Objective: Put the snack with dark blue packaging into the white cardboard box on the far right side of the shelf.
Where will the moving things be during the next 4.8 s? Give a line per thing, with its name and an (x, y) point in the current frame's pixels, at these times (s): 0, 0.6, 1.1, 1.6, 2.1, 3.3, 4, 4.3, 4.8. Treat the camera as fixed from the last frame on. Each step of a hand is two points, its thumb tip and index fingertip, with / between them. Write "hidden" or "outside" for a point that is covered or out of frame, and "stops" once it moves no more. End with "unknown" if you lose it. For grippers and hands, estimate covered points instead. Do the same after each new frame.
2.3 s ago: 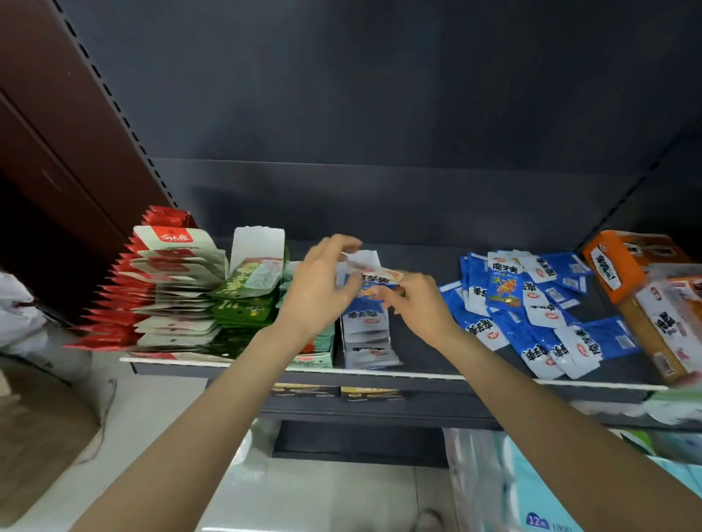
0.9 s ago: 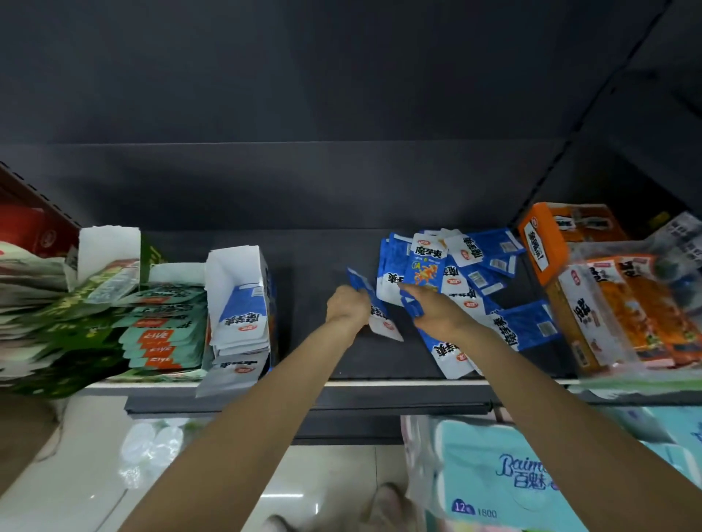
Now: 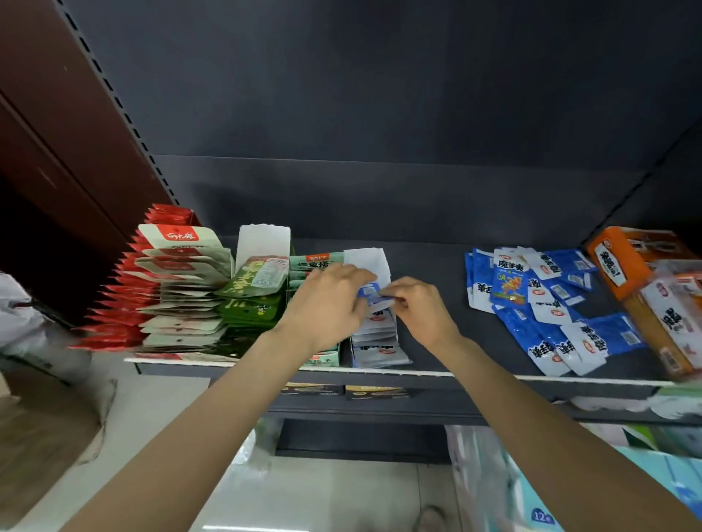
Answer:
blue and white snack packet: (509, 280) (509, 280) (508, 274) (469, 258) (376, 263) (371, 304) (371, 304) (371, 304) hidden
blue and white snack packet: hidden hidden hidden (483, 273) (483, 273) (477, 282) (470, 273) (407, 261) (376, 299)
left hand: (360, 289)/(374, 269) (424, 301)/(403, 306) (495, 316)/(482, 286) (478, 278)/(456, 270) (367, 256)/(368, 248) (484, 311)/(469, 275) (454, 275)/(462, 262) (406, 234)/(403, 231) (354, 290)/(374, 283)
right hand: (393, 299)/(379, 289) (443, 291)/(429, 281) (508, 294)/(512, 280) (499, 285)/(504, 281) (382, 281)/(385, 279) (488, 293)/(490, 274) (470, 280)/(466, 271) (405, 269)/(405, 277) (394, 296)/(384, 287)

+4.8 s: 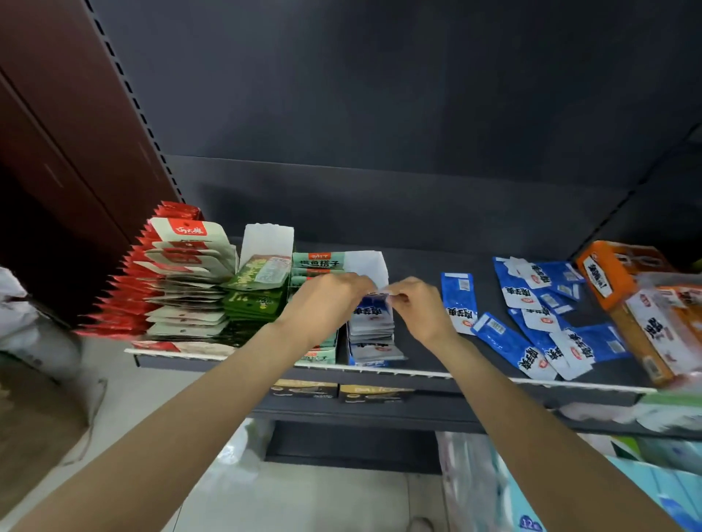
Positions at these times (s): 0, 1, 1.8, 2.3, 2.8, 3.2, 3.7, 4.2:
blue and white snack packet: (460, 302) (465, 292) (390, 265) (379, 295) (379, 300) (379, 300) (379, 300) hidden
blue and white snack packet: (513, 346) (490, 321) (514, 336) (514, 336) (505, 320) (511, 303) (438, 263) (365, 299)
left hand: (354, 288)/(373, 282) (447, 319)/(453, 308) (385, 251)/(381, 244) (382, 298)/(383, 293) (478, 330)/(480, 305) (475, 295)/(485, 287) (387, 271)/(381, 263) (341, 282)/(343, 250)
right hand: (391, 296)/(382, 288) (476, 334)/(481, 296) (382, 277)/(380, 269) (398, 314)/(388, 292) (490, 340)/(502, 314) (507, 302)/(508, 299) (445, 258)/(452, 267) (377, 306)/(366, 298)

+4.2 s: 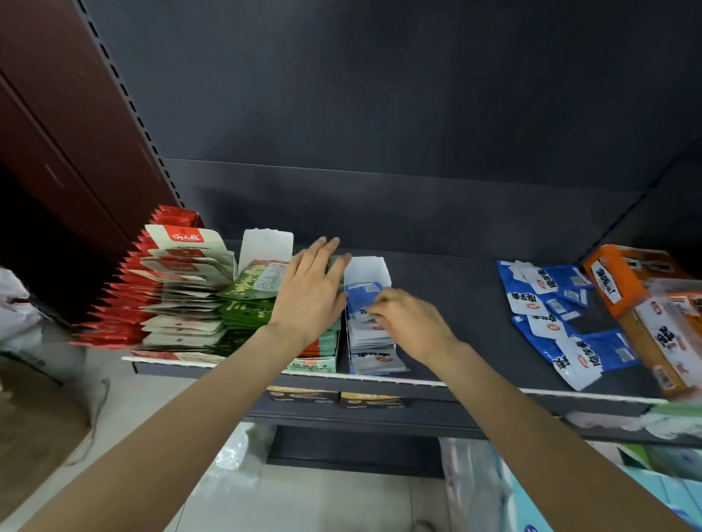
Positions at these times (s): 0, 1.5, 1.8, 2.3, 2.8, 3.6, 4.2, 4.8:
blue and white snack packet: (520, 292) (486, 290) (455, 269) (369, 286) (356, 303) stops
blue and white snack packet: hidden hidden hidden hidden hidden hidden (455, 302) (463, 286)
blue and white snack packet: (558, 277) (558, 277) (558, 277) (558, 277) (558, 277) (541, 282) (461, 295) (473, 304)
blue and white snack packet: (601, 352) (601, 352) (601, 352) (601, 352) (601, 352) (613, 340) (550, 347) (550, 347)
left hand: (341, 290)/(344, 257) (488, 309)/(473, 271) (463, 279)/(447, 274) (356, 279)/(359, 274) (426, 307)/(421, 301) (532, 345)/(538, 283) (471, 325)/(465, 294) (463, 277)/(463, 249)
right hand: (379, 314)/(367, 306) (517, 281)/(515, 288) (474, 271)/(470, 257) (386, 283)/(378, 274) (461, 288)/(447, 271) (532, 336)/(555, 289) (490, 361)/(489, 311) (459, 300)/(463, 297)

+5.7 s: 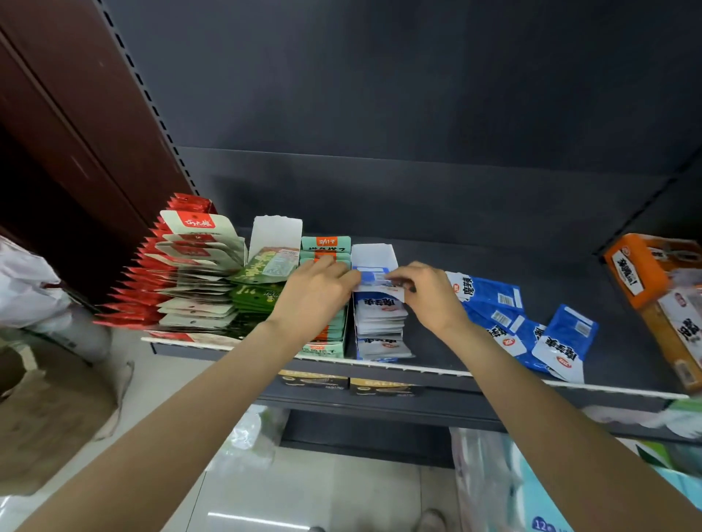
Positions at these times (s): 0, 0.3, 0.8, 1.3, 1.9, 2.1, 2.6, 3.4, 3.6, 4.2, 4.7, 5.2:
blue and white snack packet: (483, 292) (483, 292) (469, 296) (468, 299) (440, 285) (419, 265) (379, 284) (382, 294) (382, 294) (382, 294) hidden hidden
blue and white snack packet: hidden hidden hidden hidden hidden hidden (456, 303) (470, 306) (472, 301) (408, 257) (377, 291) (380, 299)
blue and white snack packet: hidden hidden hidden hidden hidden hidden (500, 316) (500, 316) (500, 316) (500, 316) (500, 316) (485, 315)
left hand: (332, 297)/(341, 289) (352, 302)/(361, 287) (456, 307)/(465, 272) (452, 313)/(470, 304) (440, 259)/(443, 266) (426, 250)/(421, 230) (368, 302)/(392, 293) (446, 328)/(451, 290) (447, 301)/(456, 294) (392, 252)/(406, 248) (393, 320)/(390, 296) (468, 323)/(470, 300)
right hand: (400, 288)/(385, 274) (427, 288)/(404, 276) (480, 324)/(500, 282) (490, 296)/(490, 276) (446, 289)/(447, 271) (421, 273)/(425, 280) (402, 298)/(378, 279) (469, 326)/(473, 297) (476, 311)/(472, 297) (408, 264)/(393, 250) (422, 294)/(395, 279) (487, 340)/(505, 312)

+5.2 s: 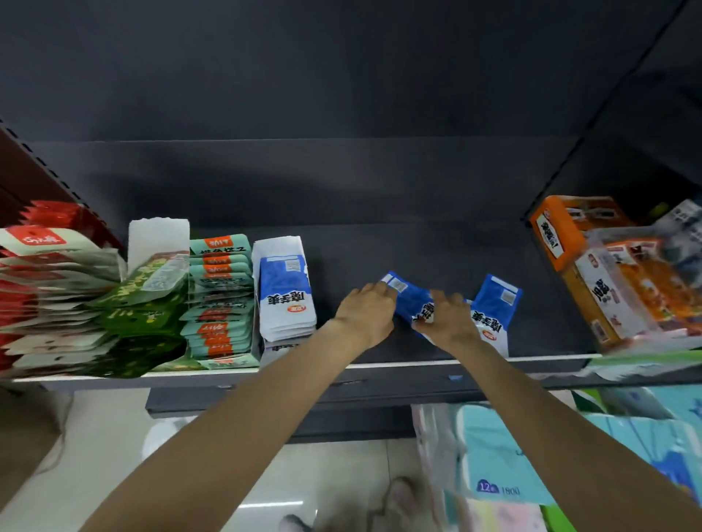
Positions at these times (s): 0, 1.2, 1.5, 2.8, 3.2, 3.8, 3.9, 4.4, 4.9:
blue and white snack packet: (409, 298) (287, 286) (296, 303) (285, 284) hidden hidden hidden hidden hidden
blue and white snack packet: hidden (420, 315) (420, 315) (420, 267) (285, 291) (275, 269) (281, 289) stops
blue and white snack packet: (493, 313) (493, 313) (493, 313) (493, 313) (493, 313) (493, 313) (493, 313) (470, 287) (451, 285)
left hand: (388, 312)/(391, 285) (258, 287)/(273, 274) (288, 324)/(286, 290) (361, 259)/(383, 244) (241, 262)/(263, 239) (306, 276)/(310, 262) (348, 282)/(352, 268) (437, 303)/(427, 298) (437, 278)/(438, 287)
right hand: (414, 324)/(432, 291) (298, 288)/(285, 277) (326, 291)/(305, 278) (428, 279)/(424, 260) (298, 261)/(290, 256) (371, 288)/(352, 269) (404, 294)/(402, 270) (468, 311)/(460, 282) (455, 316)/(444, 267)

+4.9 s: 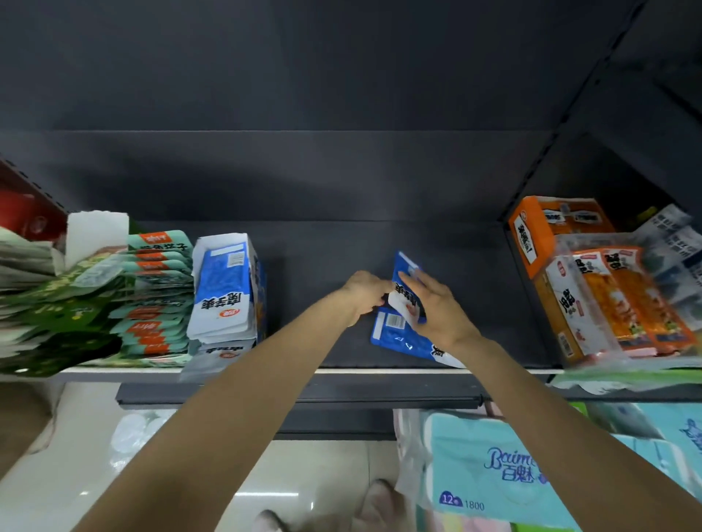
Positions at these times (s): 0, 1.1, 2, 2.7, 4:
blue and white snack packet: (407, 290) (205, 269) (223, 296) (223, 296) hidden
blue and white snack packet: (410, 339) (410, 339) (376, 274) (179, 277) (178, 285)
left hand: (392, 282)/(394, 291) (238, 285)/(244, 270) (329, 267)/(344, 266) (158, 253)/(170, 259) (190, 278)/(211, 259)
right hand: (411, 322)/(403, 271) (329, 302)/(316, 269) (396, 290)/(394, 269) (232, 269)/(237, 254) (215, 308)/(210, 260)

